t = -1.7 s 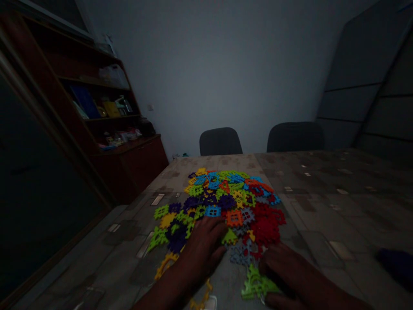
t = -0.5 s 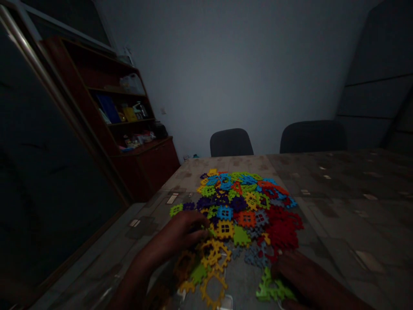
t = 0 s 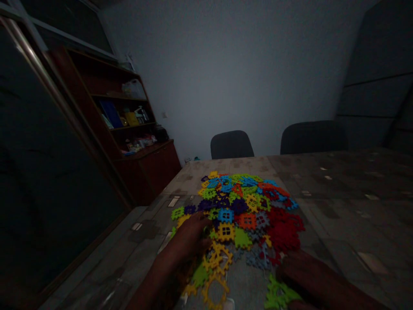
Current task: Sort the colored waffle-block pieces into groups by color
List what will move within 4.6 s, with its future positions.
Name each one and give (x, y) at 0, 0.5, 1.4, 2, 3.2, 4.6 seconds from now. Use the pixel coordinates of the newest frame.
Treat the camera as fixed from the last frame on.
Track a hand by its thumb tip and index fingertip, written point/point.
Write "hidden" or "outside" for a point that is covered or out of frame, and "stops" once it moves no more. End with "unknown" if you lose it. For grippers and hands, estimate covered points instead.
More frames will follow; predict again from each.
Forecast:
green hollow triangle waffle piece: (279, 294) (279, 294) (279, 294) (279, 294) (284, 304) (283, 299)
green hollow triangle waffle piece: hidden (228, 248) (289, 270) (286, 272) (282, 295) hidden
left hand: (206, 241)/(212, 230) (230, 250)/(236, 247) (266, 300)/(266, 293) (253, 274)/(261, 280) (256, 297)/(273, 301) (218, 221)/(228, 218)
right hand: (293, 304)/(276, 281) (290, 265)/(286, 270) (308, 288)/(287, 261) (306, 286)/(297, 277) outside/(280, 286) (274, 210)/(264, 202)

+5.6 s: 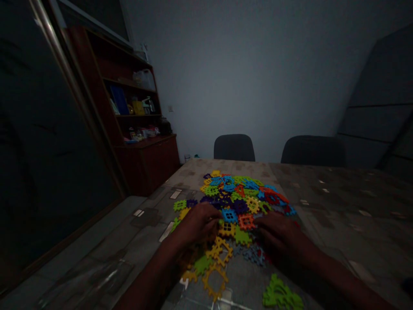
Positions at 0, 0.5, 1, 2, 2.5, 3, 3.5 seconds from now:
green hollow triangle waffle piece: (280, 295) (280, 295) (280, 295) (280, 295) (280, 295) (280, 295) (272, 302)
green solid triangle waffle piece: (241, 236) hidden hidden (240, 231) (244, 241) (248, 291) (249, 303)
green solid triangle waffle piece: (203, 263) hidden hidden (206, 227) (210, 227) (232, 272) (248, 299)
left hand: (216, 220)/(221, 223) (203, 256)/(208, 252) (198, 272)/(213, 250) (209, 215)/(211, 210) (217, 231)/(215, 212) (230, 291)/(243, 252) outside/(256, 281)
right hand: (259, 229)/(252, 228) (246, 238)/(241, 239) (246, 242)/(237, 229) (245, 241)/(239, 233) (251, 258)/(234, 223) outside/(255, 259) outside/(257, 283)

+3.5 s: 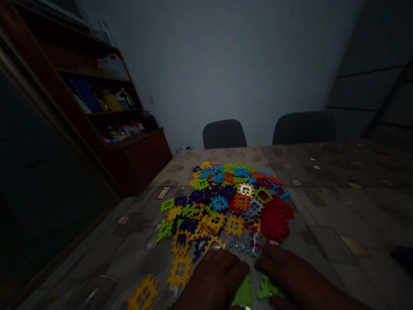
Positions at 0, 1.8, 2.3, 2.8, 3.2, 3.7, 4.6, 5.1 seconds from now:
green hollow triangle waffle piece: (268, 288) hidden hidden (295, 277) (298, 278) (299, 278) (299, 282) (327, 255)
green solid triangle waffle piece: (244, 295) (252, 272) (252, 272) (252, 272) (252, 272) hidden hidden hidden
green solid triangle waffle piece: (243, 292) (251, 270) (251, 270) (251, 270) (251, 270) (258, 283) (256, 281) (280, 258)
left hand: outside/(251, 271) (202, 219)/(206, 212) (246, 185)/(243, 181) (229, 211)/(231, 213) (232, 235)/(237, 234) (265, 300)/(259, 262) (259, 303)/(255, 266) (275, 266)/(287, 233)

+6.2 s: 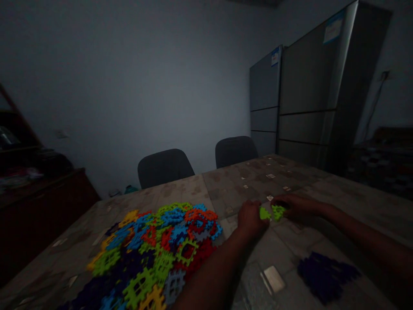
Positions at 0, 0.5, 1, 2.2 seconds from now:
right hand: (288, 216)/(271, 209) (284, 207)/(275, 202) (271, 210)/(271, 206) (271, 218)/(268, 211)

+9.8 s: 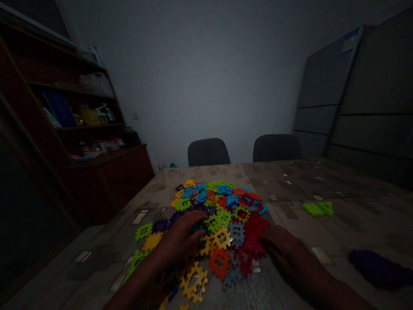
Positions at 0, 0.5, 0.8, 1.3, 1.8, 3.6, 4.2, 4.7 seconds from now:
green square window waffle piece: (214, 224) (214, 224) (216, 226) (239, 265) (243, 272) hidden hidden hidden
green square waffle piece with round hole: (242, 214) (242, 214) (242, 214) (242, 214) (242, 214) (258, 216) (291, 288) (294, 285)
left hand: (202, 231)/(207, 220) (211, 237)/(216, 217) (209, 239)/(216, 215) (229, 279)/(243, 245) (245, 299)/(249, 255) (235, 278)/(240, 274) (217, 212)/(230, 210) (214, 211)/(218, 214)
right hand: (266, 243)/(261, 249) (265, 251)/(255, 255) (264, 252)/(256, 258) (270, 246)/(261, 249) (268, 246)/(262, 251) (258, 214)/(251, 209) (284, 265)/(270, 250) (289, 255)/(276, 248)

